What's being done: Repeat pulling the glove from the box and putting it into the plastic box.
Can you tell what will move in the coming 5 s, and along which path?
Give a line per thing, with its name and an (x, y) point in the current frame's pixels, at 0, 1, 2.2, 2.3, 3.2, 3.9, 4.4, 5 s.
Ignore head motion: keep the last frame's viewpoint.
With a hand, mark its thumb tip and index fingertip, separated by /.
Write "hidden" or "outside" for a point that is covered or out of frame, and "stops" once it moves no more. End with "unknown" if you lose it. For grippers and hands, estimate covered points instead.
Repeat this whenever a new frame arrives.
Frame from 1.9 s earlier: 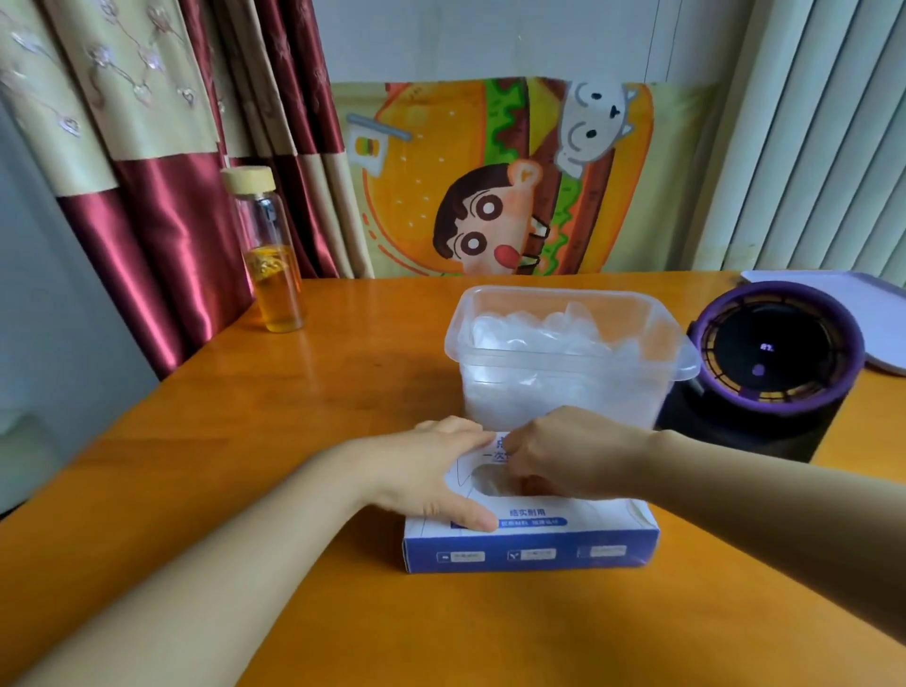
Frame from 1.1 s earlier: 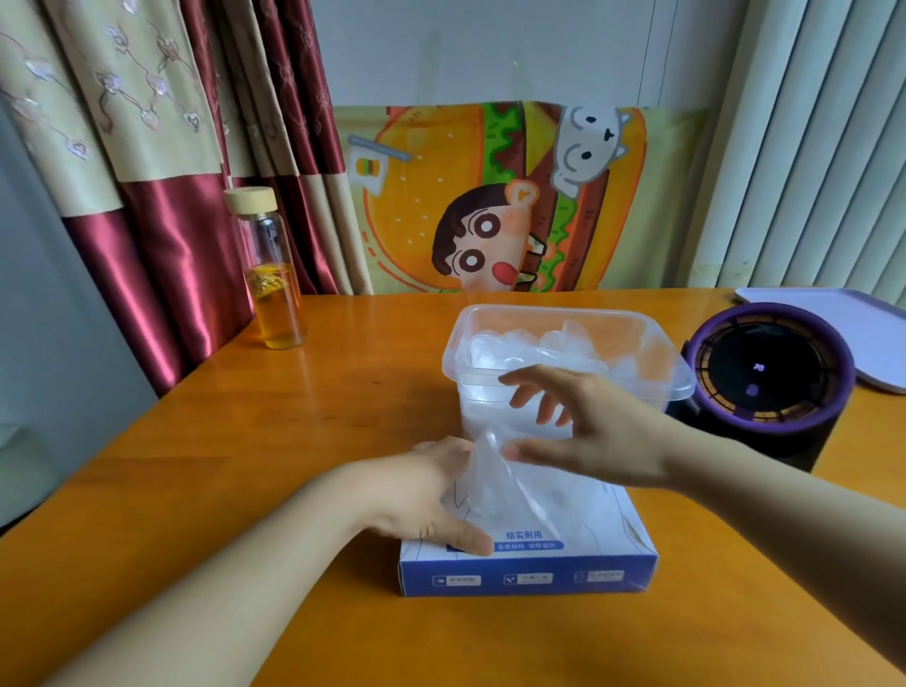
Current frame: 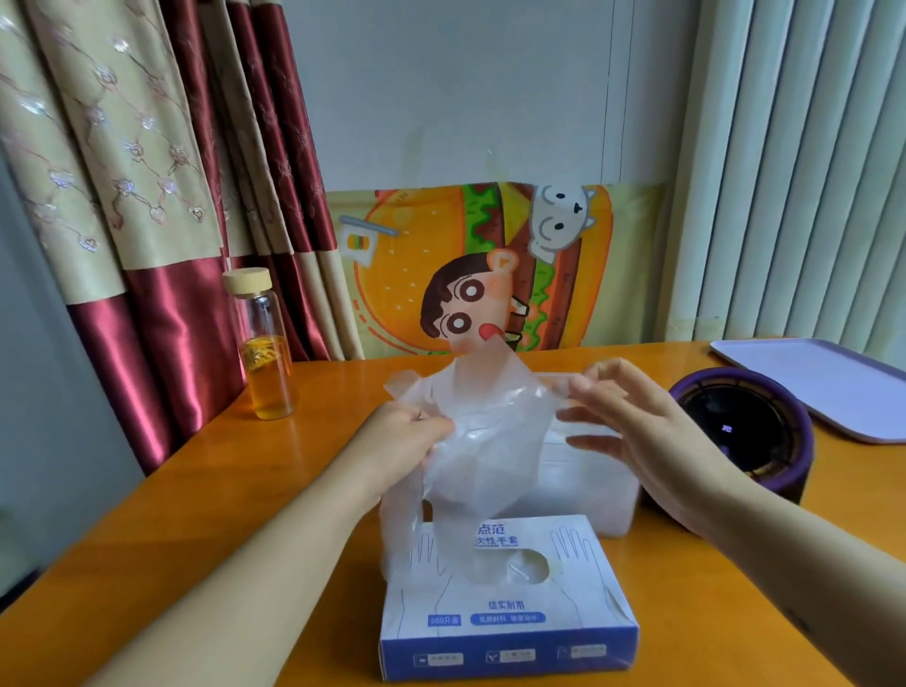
clear plastic glove: (474, 439) (471, 377) (533, 445) (535, 444) hidden hidden hidden hidden
clear plastic glove: hidden hidden hidden hidden (503, 566) (527, 442) (478, 402) (527, 417)
left hand: (452, 417)/(444, 440) (339, 364)/(355, 355) (492, 448)/(522, 432) (492, 455)/(522, 428) (495, 620)/(515, 489) (486, 405)/(495, 395) (427, 379)/(427, 378) (493, 357)/(518, 342)
right hand: (568, 384)/(563, 396) (514, 359)/(482, 303) (570, 446)/(563, 442) (566, 445)/(558, 441) (497, 547)/(494, 552) (527, 416)/(521, 424) (544, 368)/(551, 406) (556, 426)/(536, 386)

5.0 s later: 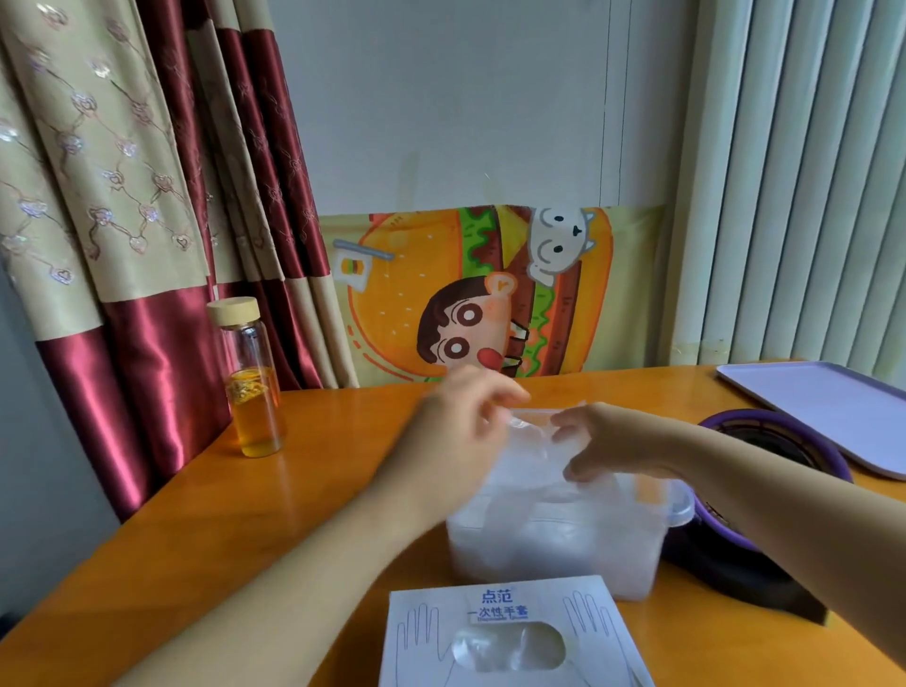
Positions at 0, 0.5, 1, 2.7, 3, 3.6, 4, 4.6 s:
clear plastic glove: (535, 467) (552, 484) (544, 487) hidden hidden hidden hidden hidden
clear plastic glove: hidden hidden hidden (504, 631) (513, 537) (512, 462) (493, 483) (542, 527)
left hand: (498, 404)/(525, 388) (501, 489)/(535, 457) (511, 497)/(532, 446) outside/(476, 599) outside/(487, 591) (468, 440)/(468, 430) (432, 445)/(437, 439) (508, 452)/(526, 453)
right hand: (566, 475)/(543, 427) (591, 500)/(581, 466) (603, 501)/(590, 471) (485, 574)/(484, 579) (524, 465)/(527, 490) (587, 428)/(537, 459) (555, 482)/(536, 492) (533, 479)/(519, 478)

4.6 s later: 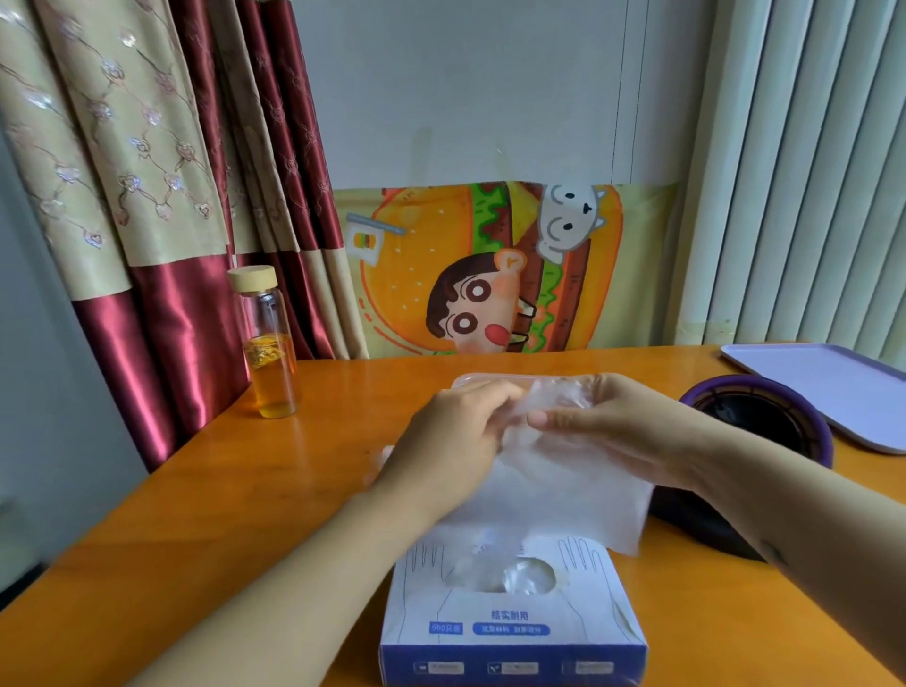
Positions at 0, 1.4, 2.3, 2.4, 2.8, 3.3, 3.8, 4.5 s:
clear plastic glove: (538, 467) (461, 313) (435, 318) (427, 318) (406, 307) (502, 403) (505, 400) (545, 426)
left hand: (510, 403)/(527, 405) (391, 299)/(385, 349) (472, 326)/(399, 261) (448, 311)/(392, 268) (354, 304)/(363, 303) (435, 363)/(459, 369) (457, 374)/(487, 373) (516, 462)/(505, 432)
right hand: (531, 423)/(519, 423) (476, 286)/(448, 247) (410, 271)/(416, 264) (407, 278)/(411, 271) (425, 283)/(423, 271) (550, 393)/(537, 377) (542, 376)/(523, 355) (568, 412)/(550, 377)

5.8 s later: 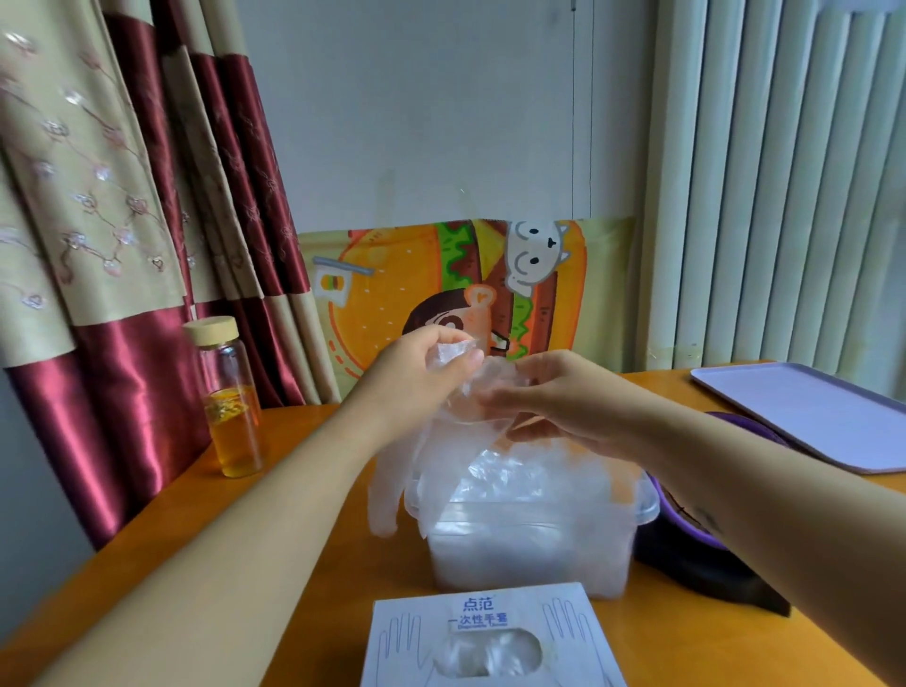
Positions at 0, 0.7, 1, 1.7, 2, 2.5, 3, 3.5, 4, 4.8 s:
clear plastic glove: (446, 425) (497, 399) (471, 380) (436, 405) (389, 400) (373, 491) (525, 479) (518, 482) (509, 491) hidden
left hand: (482, 348)/(474, 331) (452, 386)/(455, 373) (363, 341)/(367, 338) (410, 378)/(421, 365) (354, 374)/(370, 372) (362, 422)/(369, 428) (503, 469)/(505, 444) (497, 503)/(529, 471) (473, 505)/(469, 493) (488, 500)/(510, 476)
right hand: (472, 398)/(475, 402) (500, 373)/(523, 323) (500, 336)/(527, 317) (414, 335)/(416, 323) (408, 333)/(425, 317) (409, 419)/(373, 401) (560, 490)/(547, 444) (522, 512)/(507, 455) (537, 507)/(518, 469) (509, 543)/(495, 538)

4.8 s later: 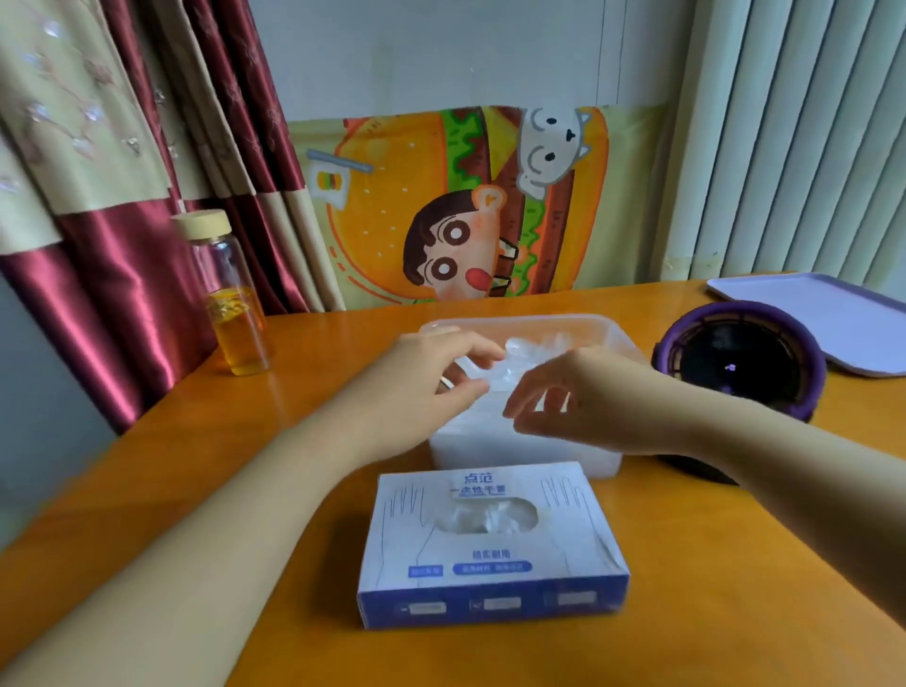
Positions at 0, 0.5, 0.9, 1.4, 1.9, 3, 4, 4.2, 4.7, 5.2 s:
clear plastic glove: (487, 516) (464, 526) (498, 519) (495, 509) (493, 494) (485, 468) (512, 454) (502, 445) (578, 393) (498, 328)
clear plastic glove: hidden hidden hidden hidden hidden hidden hidden hidden (476, 474) (468, 492)
left hand: (490, 379)/(514, 355) (521, 561)/(495, 454) (518, 559)/(492, 453) (520, 563)/(481, 428) (521, 563)/(464, 416) (520, 542)/(479, 422) (513, 454)/(510, 448) (535, 495)/(539, 439) (524, 518)/(503, 529) (533, 355)/(485, 290)
right hand: (510, 420)/(496, 416) (475, 517)/(473, 526) (502, 449)/(499, 467) (497, 435)/(495, 456) (498, 447)/(499, 465) (508, 414)/(501, 441) (518, 421)/(496, 438) (527, 410)/(504, 428) (597, 296)/(575, 323) (495, 235)/(473, 267)

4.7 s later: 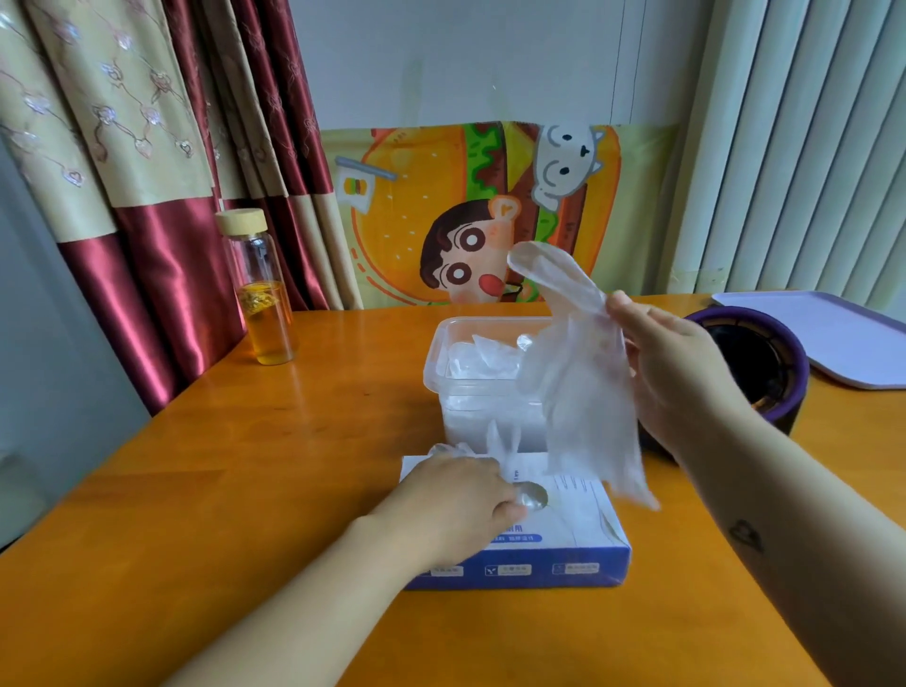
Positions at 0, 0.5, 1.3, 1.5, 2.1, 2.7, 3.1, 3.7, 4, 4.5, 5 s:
clear plastic glove: (583, 375) (517, 316) (437, 277) (417, 278) (421, 383) (545, 363) (533, 354) (525, 380) hidden hidden hidden
clear plastic glove: (488, 450) (481, 466) (481, 466) (481, 466) (481, 466) (481, 466) (481, 466) (481, 466) (481, 466) (489, 453) (492, 400)
left hand: (530, 489)/(511, 502) (545, 339)/(504, 284) (425, 283)/(423, 283) (413, 293)/(421, 297) (308, 306)/(295, 276) (500, 370)/(519, 364) (521, 341)/(537, 337) (513, 405)/(509, 389) (519, 345)/(522, 325) (516, 414)/(506, 436) (456, 281)/(477, 311)
right hand: (602, 294)/(583, 316) (517, 236)/(497, 263) (487, 287)/(522, 262) (436, 301)/(443, 277) (472, 347)/(433, 310) (581, 365)/(564, 338) (548, 354)/(537, 324) (546, 390)/(548, 375) (543, 343)/(539, 334) (510, 518)/(504, 449) (511, 519)/(516, 458)

